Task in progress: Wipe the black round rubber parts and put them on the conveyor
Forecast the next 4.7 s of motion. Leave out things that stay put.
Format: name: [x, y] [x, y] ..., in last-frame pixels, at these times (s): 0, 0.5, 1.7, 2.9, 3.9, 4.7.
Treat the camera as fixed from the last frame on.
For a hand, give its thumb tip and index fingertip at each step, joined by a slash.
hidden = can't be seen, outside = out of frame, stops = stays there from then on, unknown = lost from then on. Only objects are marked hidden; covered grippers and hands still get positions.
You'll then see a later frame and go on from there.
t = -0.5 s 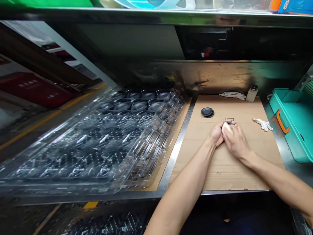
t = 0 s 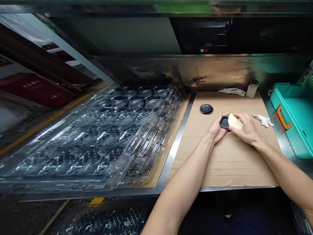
black round rubber part: [225, 122] [227, 125] [243, 135] [227, 120] [227, 124] [230, 125]
cream half-round sponge: [235, 122] [232, 127] [244, 150] stops
small white cloth: [264, 120] [264, 120] [259, 101] [247, 85] [228, 124] [233, 119]
left hand: [221, 112]/[229, 113] [225, 117]/[233, 117] [240, 126]/[245, 126] [222, 116]/[229, 114] [226, 118]/[231, 116] [226, 117]/[233, 116]
right hand: [231, 127]/[233, 115] [229, 125]/[226, 123] [258, 99]/[258, 100] [246, 85]/[248, 88] [229, 123]/[227, 125] [234, 116]/[231, 118]

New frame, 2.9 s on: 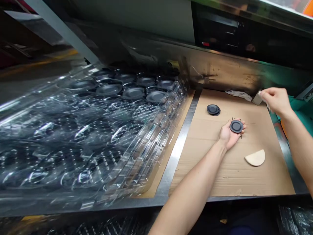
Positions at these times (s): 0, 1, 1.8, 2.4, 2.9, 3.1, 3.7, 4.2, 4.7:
black round rubber part: [236, 126] [236, 130] [239, 132] [240, 131] [236, 129] [237, 127] [239, 132] [233, 126] [232, 129]
small white cloth: [262, 95] [240, 131] [245, 127] [259, 120] hidden hidden hidden [256, 130] [249, 127]
left hand: [230, 121]/[239, 120] [235, 124]/[242, 123] [235, 123]/[244, 124] [234, 123]/[245, 123] [235, 123]/[244, 122] [236, 123]/[244, 121] [236, 125]/[243, 125] [229, 119]/[236, 117] [228, 120]/[242, 126]
right hand: [260, 95]/[259, 98] [239, 130]/[235, 131] [244, 124]/[241, 125] [260, 118]/[257, 120] [237, 130]/[233, 131] [238, 130]/[234, 131] [240, 128]/[236, 129] [255, 119]/[254, 121] [246, 126]/[245, 127]

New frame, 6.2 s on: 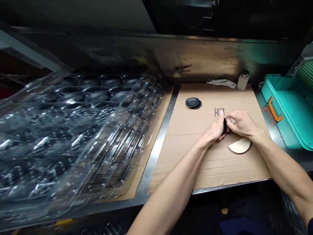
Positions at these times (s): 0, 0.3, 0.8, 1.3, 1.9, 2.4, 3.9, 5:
black round rubber part: [224, 126] [225, 127] [226, 125] [214, 119] [216, 119] [200, 111] [213, 113] [223, 123]
cream half-round sponge: [240, 146] [240, 146] [240, 146] [240, 146] [240, 146] [233, 147] [233, 110] [228, 118]
small white cloth: [227, 118] [230, 119] [233, 117] [228, 114] [236, 112] [252, 121] stops
left hand: [222, 108]/[228, 130] [224, 109]/[229, 131] [225, 110]/[230, 129] [209, 112]/[224, 115] [210, 110]/[227, 115] [195, 107]/[206, 102] [206, 108]/[215, 105] [217, 107]/[225, 128]
right hand: [228, 120]/[227, 122] [229, 121]/[227, 123] [229, 120]/[226, 124] [228, 112]/[228, 115] [234, 111]/[232, 112] [238, 151]/[233, 146] [232, 114]/[231, 112] [227, 118]/[220, 118]

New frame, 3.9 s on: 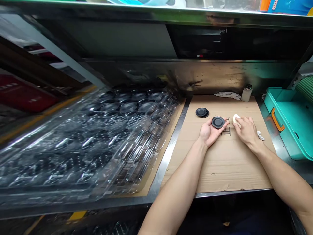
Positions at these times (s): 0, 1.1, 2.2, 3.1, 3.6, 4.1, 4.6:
black round rubber part: [218, 122] [227, 131] [215, 124] [215, 123] [219, 124] [219, 124] [227, 128]
cream half-round sponge: [237, 119] [231, 127] [234, 123] [230, 126] [230, 127] [230, 130] hidden
left hand: [212, 118]/[220, 115] [222, 118]/[229, 137] [209, 118]/[222, 119] [208, 119]/[221, 117] [210, 118]/[223, 118] [212, 118]/[226, 118] [221, 119]/[232, 122]
right hand: [235, 123]/[235, 121] [231, 127]/[224, 126] [235, 128]/[232, 124] [232, 131]/[229, 126] [232, 132]/[228, 128] [226, 131]/[227, 118] [225, 135]/[226, 118]

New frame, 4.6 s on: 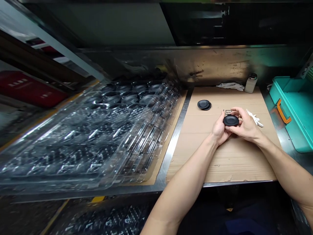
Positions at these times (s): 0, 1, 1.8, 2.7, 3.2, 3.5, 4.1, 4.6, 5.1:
cream half-round sponge: hidden hidden [247, 127] [247, 127] [247, 127] [247, 127] [235, 122] [225, 116] [228, 113]
black round rubber part: hidden hidden outside outside outside [258, 104] [213, 115] [220, 120] [222, 119]

